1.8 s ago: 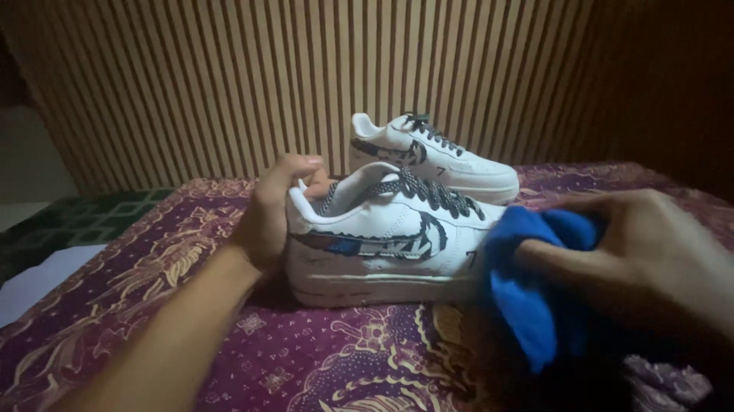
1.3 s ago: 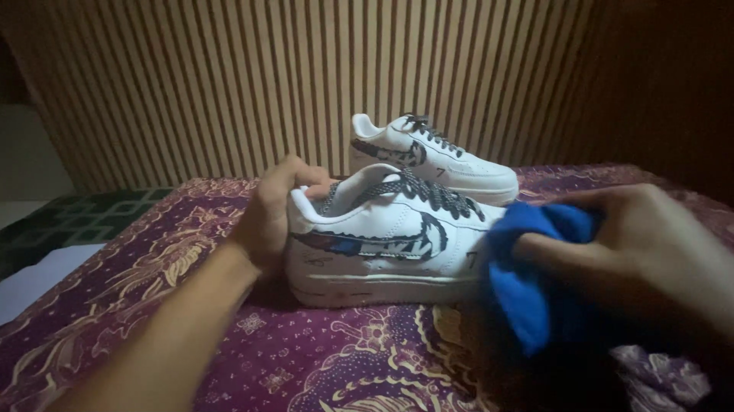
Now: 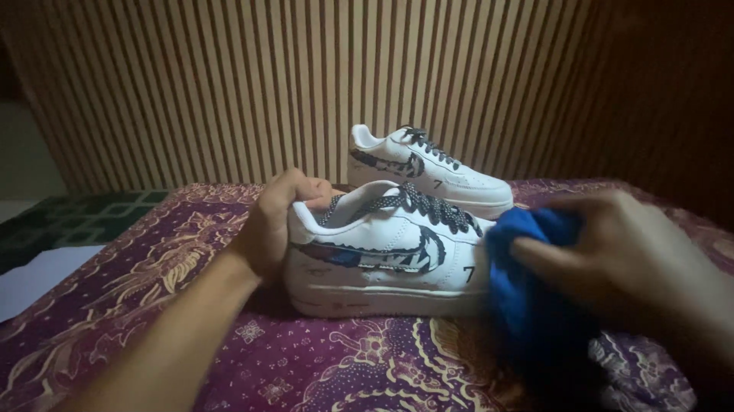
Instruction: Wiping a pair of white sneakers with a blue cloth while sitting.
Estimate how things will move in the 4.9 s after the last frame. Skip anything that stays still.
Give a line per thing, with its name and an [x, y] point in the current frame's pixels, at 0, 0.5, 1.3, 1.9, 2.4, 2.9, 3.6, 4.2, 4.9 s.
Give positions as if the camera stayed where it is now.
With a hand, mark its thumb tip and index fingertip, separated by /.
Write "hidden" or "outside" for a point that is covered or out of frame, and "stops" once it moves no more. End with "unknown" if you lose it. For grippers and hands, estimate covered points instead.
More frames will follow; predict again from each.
blue cloth: [537, 280] [536, 276] [533, 266] [530, 261] [540, 274] [537, 262] [543, 280] [539, 277] [539, 272]
right hand: [517, 257]/[531, 219] [516, 248]/[540, 217] [511, 241]/[529, 213] [511, 231]/[530, 212] [524, 250]/[542, 219] [521, 233]/[549, 213] [520, 245]/[540, 223] [518, 246]/[541, 210] [513, 247]/[538, 200]

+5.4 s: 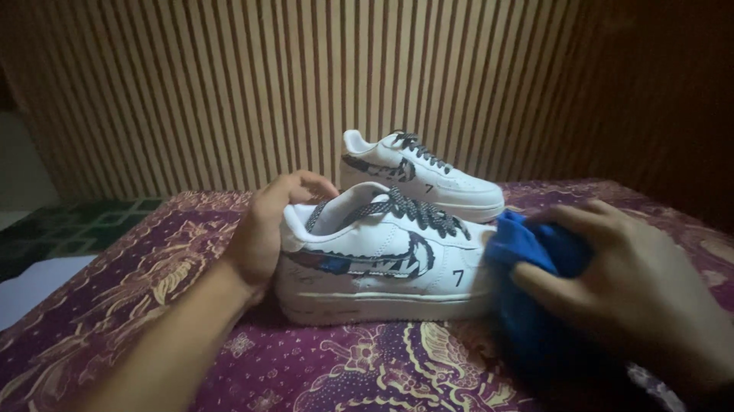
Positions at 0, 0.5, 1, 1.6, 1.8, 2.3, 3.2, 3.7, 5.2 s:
blue cloth: [537, 286] [531, 287] [536, 300] [499, 300] [534, 294] [524, 295] [505, 308] [500, 307] [518, 298]
white sneaker with speckled laces: [390, 257] [385, 259] [388, 260] [386, 258] [389, 258] [393, 258] [406, 254] stops
left hand: [305, 182]/[337, 194] [293, 183]/[331, 198] [299, 183]/[333, 207] [279, 175]/[337, 208] [283, 177]/[340, 213] [285, 179]/[350, 210] [305, 179]/[357, 215] [305, 179]/[362, 219] [301, 181]/[355, 222]
right hand: [507, 269]/[536, 221] [509, 274]/[531, 229] [514, 295]/[534, 242] [497, 323]/[504, 271] [512, 291]/[527, 240] [515, 289]/[538, 236] [503, 312]/[519, 253] [500, 308]/[527, 259] [501, 302]/[517, 251]

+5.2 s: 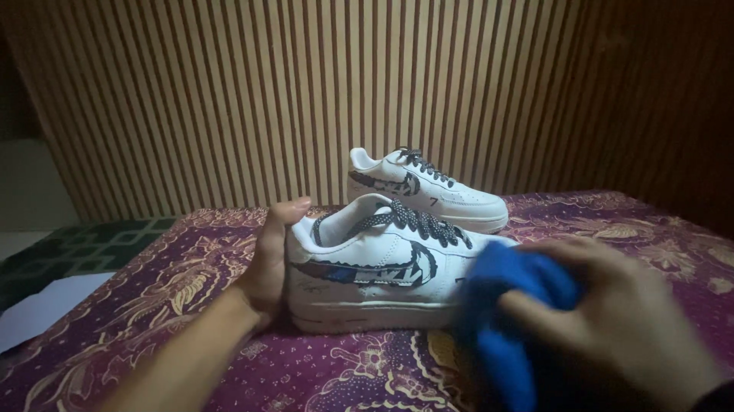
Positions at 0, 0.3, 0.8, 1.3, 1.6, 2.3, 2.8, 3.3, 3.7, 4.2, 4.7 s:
blue cloth: [514, 309] [490, 313] [485, 320] [489, 316] [520, 307] [489, 314] [492, 314] [504, 306] [483, 317] [496, 319] [511, 298]
right hand: [497, 314]/[512, 263] [487, 312]/[516, 260] [482, 322]/[503, 268] [482, 316]/[502, 263] [518, 301]/[551, 260] [478, 317]/[496, 260] [484, 314]/[500, 262] [489, 308]/[507, 255] [482, 320]/[496, 268] [489, 307]/[514, 259] [499, 281]/[521, 241]

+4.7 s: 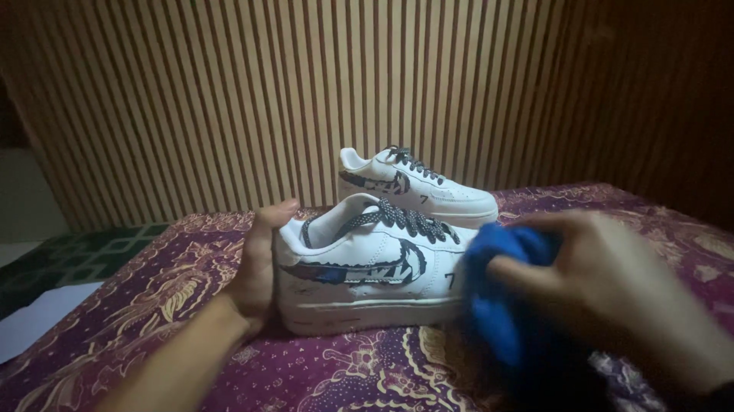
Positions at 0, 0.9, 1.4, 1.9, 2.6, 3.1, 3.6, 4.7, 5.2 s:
blue cloth: [510, 295] [497, 299] [492, 303] [485, 302] [521, 276] [518, 274] [520, 261] [517, 264] [522, 275]
left hand: [287, 202]/[353, 231] [278, 205]/[340, 239] [281, 209]/[338, 242] [276, 205]/[342, 234] [283, 203]/[338, 238] [284, 208]/[340, 238] [280, 203]/[341, 235] [288, 204]/[345, 237] [288, 206]/[348, 239]
right hand: [498, 278]/[519, 237] [496, 294]/[523, 243] [489, 300]/[519, 255] [476, 295]/[510, 250] [500, 264]/[530, 233] [496, 256]/[526, 230] [497, 240]/[518, 214] [493, 245]/[517, 222] [503, 254]/[521, 234]

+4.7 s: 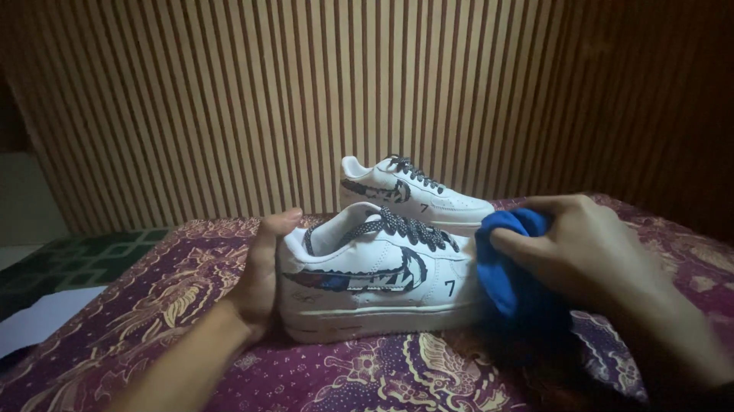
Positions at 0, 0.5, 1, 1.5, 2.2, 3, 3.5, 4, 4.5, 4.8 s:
blue cloth: [514, 269] [519, 280] [507, 315] [493, 308] [459, 302] [416, 310] [399, 307] [400, 304] [381, 307] [369, 314]
white sneaker with speckled laces: [390, 275] [390, 274] [388, 275] [385, 273] [389, 269] [380, 262] [363, 254] [360, 252] [348, 247] [338, 248]
right hand: [491, 251]/[514, 228] [500, 259]/[517, 240] [496, 306]/[508, 271] [483, 300]/[505, 246] [454, 298]/[480, 262] [394, 321]/[421, 273] [379, 310]/[404, 262] [388, 294]/[409, 252] [373, 293]/[396, 247] [351, 309]/[373, 253]

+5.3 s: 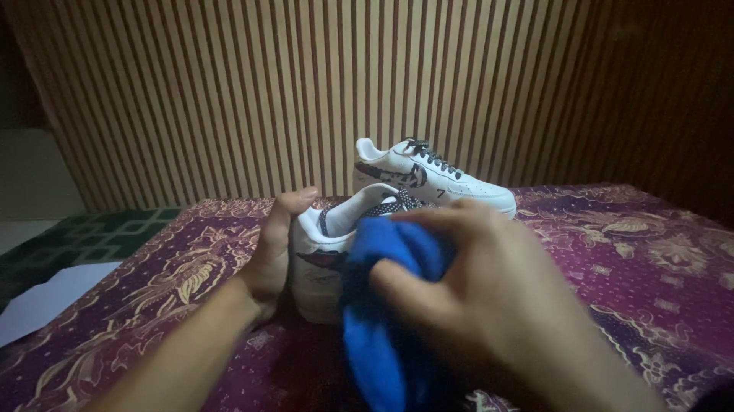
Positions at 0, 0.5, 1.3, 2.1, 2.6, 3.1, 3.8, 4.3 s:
blue cloth: [390, 298] [373, 300] [400, 294] [395, 302] [303, 314] [387, 315] [438, 317] [496, 285]
white sneaker with speckled laces: [346, 233] [339, 234] [355, 235] [358, 239] [399, 253] [403, 247] [399, 255] [398, 255]
left hand: [304, 191]/[351, 228] [302, 192]/[357, 223] [302, 191]/[346, 228] [300, 190]/[353, 228] [297, 194]/[360, 215] [296, 191]/[357, 228] stops
right hand: [371, 286]/[400, 232] [360, 288]/[392, 247] [386, 276]/[413, 258] [365, 297]/[396, 247] [289, 365]/[311, 283] [392, 343]/[419, 293] [454, 313]/[450, 273] [486, 267]/[519, 225]

